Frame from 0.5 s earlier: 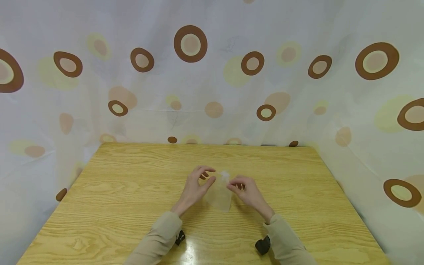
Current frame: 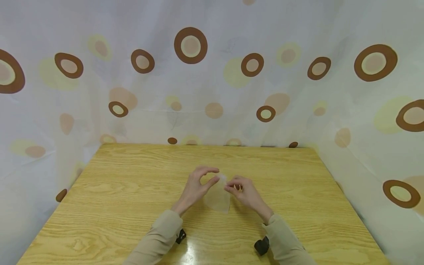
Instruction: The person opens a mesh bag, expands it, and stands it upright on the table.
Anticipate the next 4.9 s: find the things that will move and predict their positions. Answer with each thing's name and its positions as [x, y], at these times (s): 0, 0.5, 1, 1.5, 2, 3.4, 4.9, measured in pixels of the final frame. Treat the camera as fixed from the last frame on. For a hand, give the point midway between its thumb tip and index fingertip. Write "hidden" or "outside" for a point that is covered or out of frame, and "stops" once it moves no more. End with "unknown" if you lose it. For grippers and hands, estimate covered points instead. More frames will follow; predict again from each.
translucent white mesh drawstring bag: [218, 194] [217, 196] [222, 199] [224, 200] [223, 200] [223, 197] [220, 203]
left hand: [224, 174] [223, 177] [223, 179] [224, 180] [223, 179] [221, 179] [219, 182]
right hand: [229, 186] [228, 188] [231, 178] [230, 178] [232, 178] [236, 178] [232, 183]

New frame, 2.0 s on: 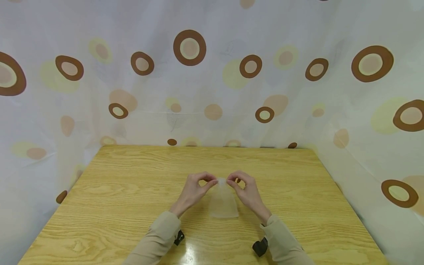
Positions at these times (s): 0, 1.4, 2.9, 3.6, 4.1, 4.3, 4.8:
translucent white mesh drawstring bag: [223, 200] [222, 197] [219, 204] [225, 207] [230, 207] [228, 205] [224, 210]
left hand: [222, 179] [220, 180] [218, 182] [221, 187] [223, 191] stops

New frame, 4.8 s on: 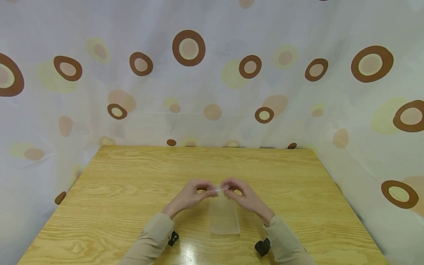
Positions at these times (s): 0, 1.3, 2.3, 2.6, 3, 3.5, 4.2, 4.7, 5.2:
translucent white mesh drawstring bag: [223, 211] [216, 210] [220, 208] [220, 211] [215, 212] [217, 211] [213, 218] [210, 221] [213, 219]
right hand: [227, 187] [226, 189] [225, 185] [226, 182] [228, 184] [226, 188] [227, 195] stops

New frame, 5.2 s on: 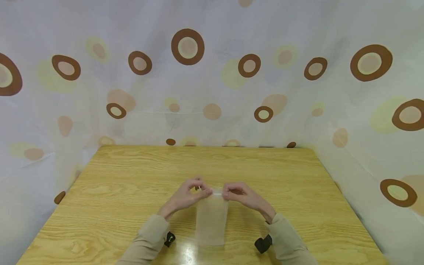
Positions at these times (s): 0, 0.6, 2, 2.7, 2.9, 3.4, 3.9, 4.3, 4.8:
translucent white mesh drawstring bag: [212, 218] [210, 216] [216, 185] [216, 181] [217, 182] [218, 179] [216, 183] [215, 192] [216, 193]
left hand: [216, 192] [213, 190] [211, 178] [211, 176] [212, 178] [212, 184] [213, 182] stops
right hand: [229, 195] [227, 194] [236, 177] [234, 170] [235, 170] [236, 168] [230, 179] [229, 182] [228, 183]

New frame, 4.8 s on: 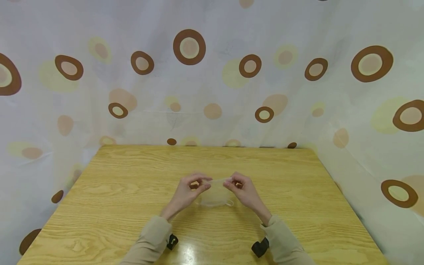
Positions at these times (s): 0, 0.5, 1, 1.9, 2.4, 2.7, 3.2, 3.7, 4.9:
translucent white mesh drawstring bag: [217, 193] [217, 199] [216, 204] stops

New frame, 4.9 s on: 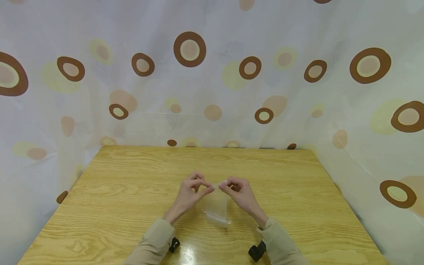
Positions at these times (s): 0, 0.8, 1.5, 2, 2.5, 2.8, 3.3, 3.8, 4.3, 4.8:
translucent white mesh drawstring bag: [216, 204] [216, 199] [215, 198] [213, 196] [211, 195] [211, 195] [211, 196] [213, 197] [213, 197] [215, 199]

